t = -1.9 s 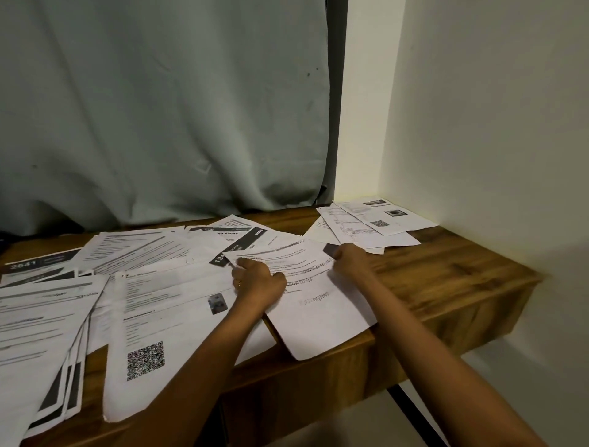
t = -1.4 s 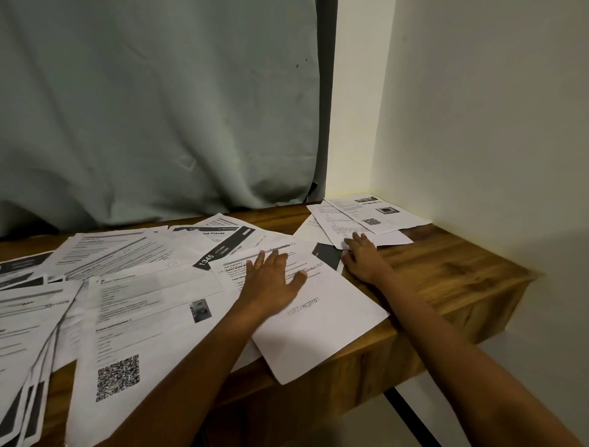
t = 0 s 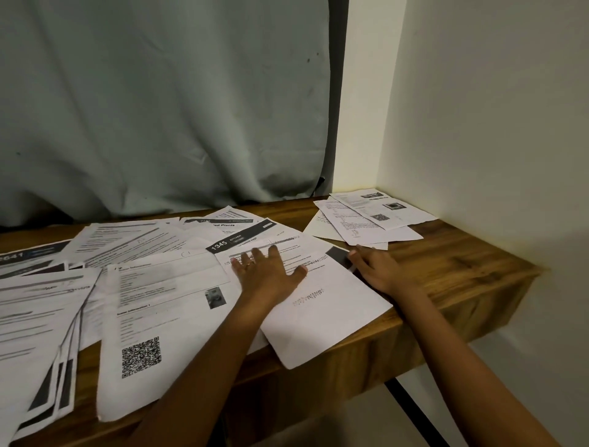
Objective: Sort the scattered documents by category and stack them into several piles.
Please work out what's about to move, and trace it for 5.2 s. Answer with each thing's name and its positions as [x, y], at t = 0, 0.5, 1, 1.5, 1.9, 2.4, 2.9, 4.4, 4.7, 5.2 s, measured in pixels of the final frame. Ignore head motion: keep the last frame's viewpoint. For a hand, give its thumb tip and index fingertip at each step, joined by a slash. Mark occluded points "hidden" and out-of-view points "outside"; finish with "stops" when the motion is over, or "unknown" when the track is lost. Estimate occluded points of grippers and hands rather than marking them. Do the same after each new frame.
white text sheet with a handwritten note: [308, 295] [296, 306] [302, 296] [311, 286] [313, 281] [329, 318] stops
sheet with dark 1345 header: [248, 240] [254, 241] [267, 235] hidden hidden hidden hidden hidden hidden hidden
sheet with two pictures and a QR code: [383, 207] [383, 207] [383, 207] [383, 207] [383, 207] [383, 207] [386, 212] [339, 247] [318, 269] [319, 270]
left hand: [307, 266]/[272, 243] [304, 367]/[290, 277] [317, 332]/[294, 266] [329, 313]/[294, 261] [324, 297]/[297, 259] [341, 264]/[330, 249] [342, 268]/[328, 251] [306, 244]/[302, 242] [275, 256]/[263, 239] [288, 264]/[264, 232]
right hand: [350, 249]/[350, 265] [341, 269]/[344, 256] [360, 273]/[349, 264] [342, 273]/[342, 257] [351, 262]/[346, 253] [363, 237]/[364, 243] [369, 232]/[377, 241] [328, 262]/[323, 259] [396, 230]/[411, 232] [408, 240]/[419, 238]

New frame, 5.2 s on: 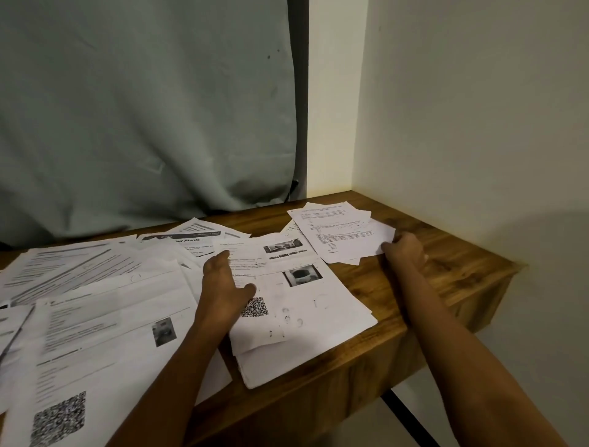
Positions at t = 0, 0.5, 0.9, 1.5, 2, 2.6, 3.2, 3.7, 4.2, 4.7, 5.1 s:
sheet with two pictures and a QR code: [290, 288] [291, 287] [253, 325] [259, 335] [197, 364] hidden hidden hidden hidden hidden hidden
stapled question sheets with handwriting: [341, 232] [357, 195] [288, 268] [270, 261] [212, 249] outside outside outside outside outside outside
left hand: [255, 283]/[227, 248] [241, 276]/[223, 249] [235, 256]/[220, 250] [238, 260]/[220, 238] [138, 252]/[122, 224] outside outside unknown
right hand: [386, 244]/[396, 240] [401, 233]/[414, 227] [352, 273]/[364, 251] [329, 263]/[352, 251] [263, 242]/[256, 238] [41, 320]/[10, 311] outside outside outside outside [238, 254]/[245, 250]

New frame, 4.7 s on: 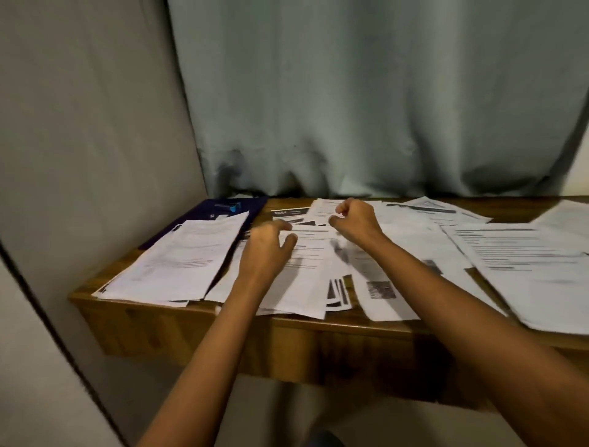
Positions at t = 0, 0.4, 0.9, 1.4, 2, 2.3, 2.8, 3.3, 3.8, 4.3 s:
cream text sheet: [563, 224] [563, 224] outside outside outside [490, 182] [272, 212] [196, 244] [192, 258] [194, 249]
left hand: [294, 233]/[289, 224] [467, 233]/[461, 220] [574, 256]/[561, 245] [565, 265]/[554, 254] [539, 212]/[517, 196] [479, 202]/[428, 168] [279, 251]/[267, 221] [184, 282]/[185, 256] [179, 291]/[184, 271] [211, 264]/[211, 255]
right hand: [332, 217]/[337, 213] [506, 226]/[510, 225] outside outside outside [578, 215]/[577, 211] [319, 239]/[313, 229] [210, 264]/[218, 249] [198, 273]/[212, 264] [223, 257]/[233, 239]

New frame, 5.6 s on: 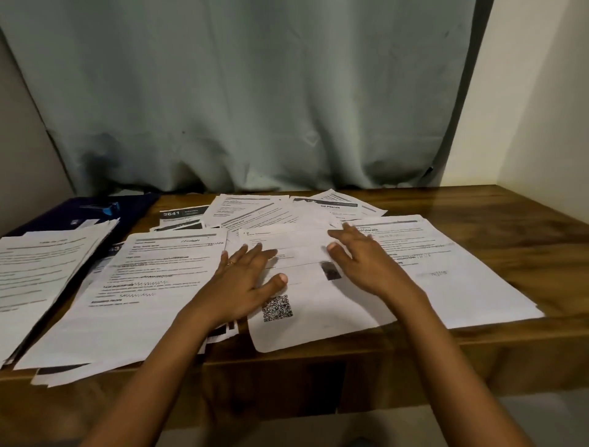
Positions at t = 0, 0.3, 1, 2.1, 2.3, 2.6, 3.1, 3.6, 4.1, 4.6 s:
white printed text sheet: [262, 217] [262, 217] [262, 217] [336, 207] [356, 218] [441, 201] [539, 238] [552, 239] [557, 246] [557, 246]
left hand: [288, 277]/[279, 247] [318, 289]/[308, 258] [325, 291]/[308, 259] [319, 290]/[302, 259] [323, 290]/[303, 259] [346, 276]/[335, 241] [473, 292]/[459, 258] [495, 308]/[478, 279] [490, 302]/[479, 277] [367, 244]/[352, 221]
right hand: [329, 242]/[327, 226] [363, 270]/[360, 253] [364, 236]/[362, 229] [396, 206]/[407, 207] [405, 224]/[414, 223] [513, 220]/[518, 210] outside [514, 259]/[511, 239] [539, 268]/[530, 257] [384, 227]/[381, 218]

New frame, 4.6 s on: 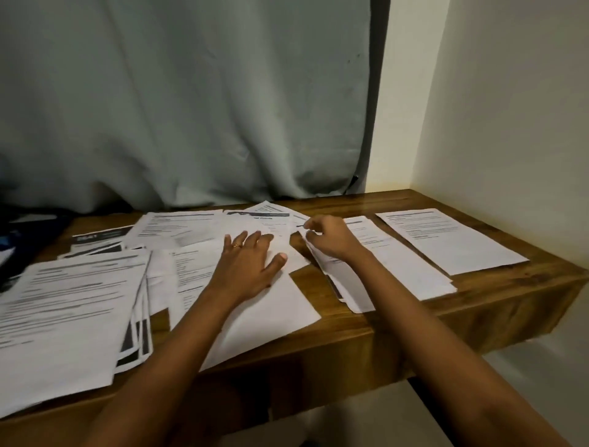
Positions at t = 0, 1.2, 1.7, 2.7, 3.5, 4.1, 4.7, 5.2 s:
sheet with one photo and a QR code: [244, 227] [241, 228] [307, 189] [445, 237] [461, 237] [456, 245] stops
white sheet with short text and a thin header: hidden hidden [234, 230] [234, 230] [234, 230] [234, 230] [235, 230] [248, 222]
left hand: [284, 252]/[273, 231] [240, 272]/[230, 256] [244, 271]/[232, 260] [414, 297]/[394, 267] [411, 297]/[391, 269] [340, 252]/[325, 228] [243, 280]/[232, 264] [244, 280]/[231, 263]
right hand: [305, 234]/[303, 225] [287, 228]/[292, 223] [359, 199]/[357, 201] [505, 237]/[506, 238] [422, 254]/[423, 248] [350, 223]/[351, 217] [276, 249]/[290, 236] [290, 229]/[300, 228]

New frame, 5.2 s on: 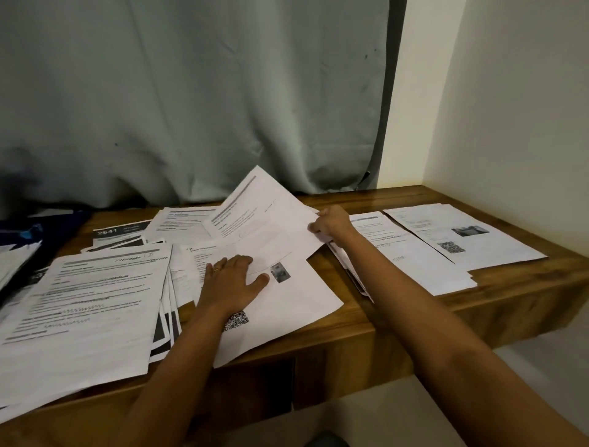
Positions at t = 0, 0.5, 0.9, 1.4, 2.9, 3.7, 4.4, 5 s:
white sheet with short text and a thin header: [265, 217] [358, 189] [446, 202] [458, 233] [467, 238] stops
Water Potted Plants sheet: [291, 219] [291, 219] [291, 219] [291, 219] [271, 223] [271, 223] [303, 183] [421, 206]
left hand: [266, 274]/[251, 257] [333, 253]/[318, 231] [412, 279]/[392, 258] [407, 282]/[387, 261] [282, 271]/[267, 257] [279, 270]/[265, 255] [281, 270]/[266, 257] [403, 270]/[386, 246]
right hand: [308, 224]/[318, 223] [414, 209]/[413, 208] [495, 229]/[493, 228] [454, 227]/[467, 220] [289, 244]/[299, 236] [286, 247]/[301, 236] [339, 204]/[341, 201] [474, 214]/[475, 216]

